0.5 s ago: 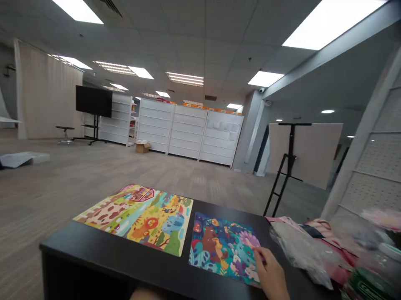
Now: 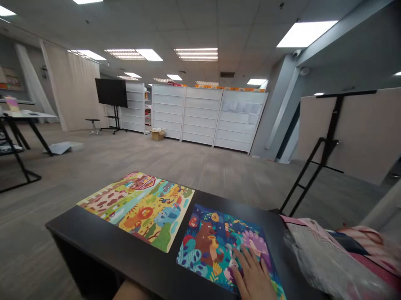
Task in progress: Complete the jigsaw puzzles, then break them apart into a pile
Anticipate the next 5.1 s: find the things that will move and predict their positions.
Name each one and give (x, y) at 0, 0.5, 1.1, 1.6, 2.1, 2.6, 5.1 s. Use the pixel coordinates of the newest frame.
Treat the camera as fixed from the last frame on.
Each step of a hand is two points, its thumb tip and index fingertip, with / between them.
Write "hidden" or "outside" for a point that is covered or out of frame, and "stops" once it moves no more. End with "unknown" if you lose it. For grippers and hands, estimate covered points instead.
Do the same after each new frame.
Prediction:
dark blue forest jigsaw puzzle: (224, 248) (226, 247) (234, 281) (258, 286) stops
yellow safari jigsaw puzzle: (159, 212) (160, 210) (163, 242) (176, 254) stops
farm jigsaw puzzle with red barn: (119, 197) (119, 197) (119, 197) (119, 197) (128, 199) (148, 207) (141, 206)
clear plastic bag: (329, 267) (329, 267) (329, 267) (329, 267) (329, 267) (329, 267) (303, 262)
right hand: (230, 266)/(229, 249) (219, 243)/(224, 233) (222, 264)/(231, 245) unknown

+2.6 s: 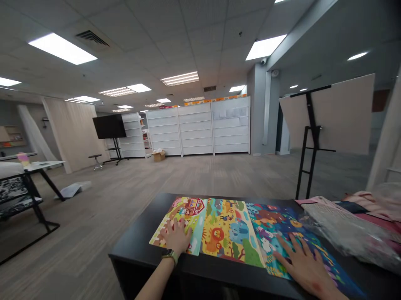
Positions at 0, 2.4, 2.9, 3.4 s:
clear plastic bag: (348, 233) (329, 234) (366, 222) outside
right hand: (278, 256)/(281, 238) (337, 210)/(337, 205) unknown

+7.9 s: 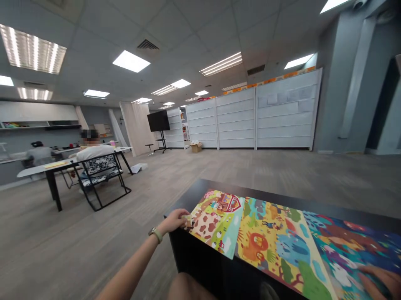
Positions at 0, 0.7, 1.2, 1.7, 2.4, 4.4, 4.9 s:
dark blue forest jigsaw puzzle: (354, 254) (354, 254) (385, 277) (383, 267) (397, 276) outside outside
yellow safari jigsaw puzzle: (276, 242) (276, 242) (276, 242) (276, 242) (276, 242) (281, 231) (283, 204)
farm jigsaw puzzle with red barn: (215, 218) (215, 219) (214, 220) (216, 211) (211, 210) (214, 214) (214, 214)
left hand: (188, 221)/(190, 216) (190, 224)/(189, 220) (213, 230)/(213, 217) (223, 224)/(218, 209) (219, 220)/(211, 209) (268, 246)/(273, 251) (267, 176)/(271, 179)

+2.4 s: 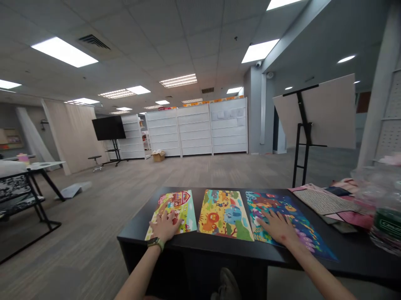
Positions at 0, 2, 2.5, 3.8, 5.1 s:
yellow safari jigsaw puzzle: (224, 212) (223, 208) (223, 189) (227, 198) (220, 207)
left hand: (181, 219)/(174, 211) (216, 224)/(220, 227) (214, 171)/(217, 173) (216, 172)/(218, 174) (217, 224)/(220, 218)
right hand: (259, 220)/(262, 211) (240, 226)/(237, 229) (232, 171)/(232, 174) (228, 170)/(230, 172) (247, 223)/(241, 216)

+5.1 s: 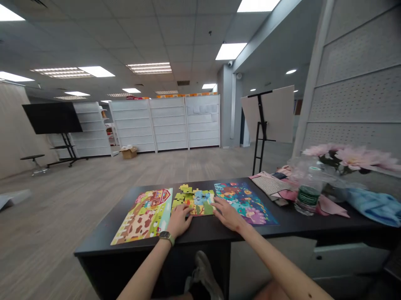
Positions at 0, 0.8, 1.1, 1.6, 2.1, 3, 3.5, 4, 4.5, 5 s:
dark blue forest jigsaw puzzle: (243, 202) (243, 208) (243, 212) (244, 210) (244, 212) (245, 205) stops
left hand: (191, 217)/(194, 211) (241, 236)/(247, 233) (235, 199)/(241, 194) (254, 246)/(246, 220) (250, 234)/(246, 219) (248, 216)/(243, 205) (252, 225)/(242, 202) (250, 222)/(239, 200) (247, 218)/(231, 195) (245, 220)/(239, 201)
right hand: (216, 212)/(212, 206) (271, 218)/(269, 221) (260, 193)/(260, 196) (260, 232)/(253, 212) (257, 217)/(254, 211) (256, 228)/(249, 208) (245, 199)/(246, 196) unknown

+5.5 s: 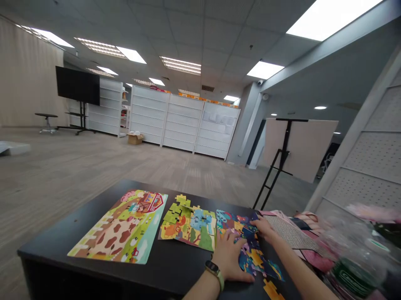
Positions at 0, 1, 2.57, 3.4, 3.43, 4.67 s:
dark blue forest jigsaw puzzle: (246, 243) (238, 241) hidden (234, 242) (233, 242) (223, 238)
yellow safari jigsaw puzzle: (189, 224) (189, 224) (192, 222) (198, 225) (199, 226) (192, 224)
left hand: (258, 281)/(249, 241) (243, 249)/(238, 226) (186, 218)/(179, 204) (209, 219)/(205, 211) (206, 220)/(202, 211) unknown
right hand: (249, 213)/(250, 211) (252, 256)/(259, 246) unknown

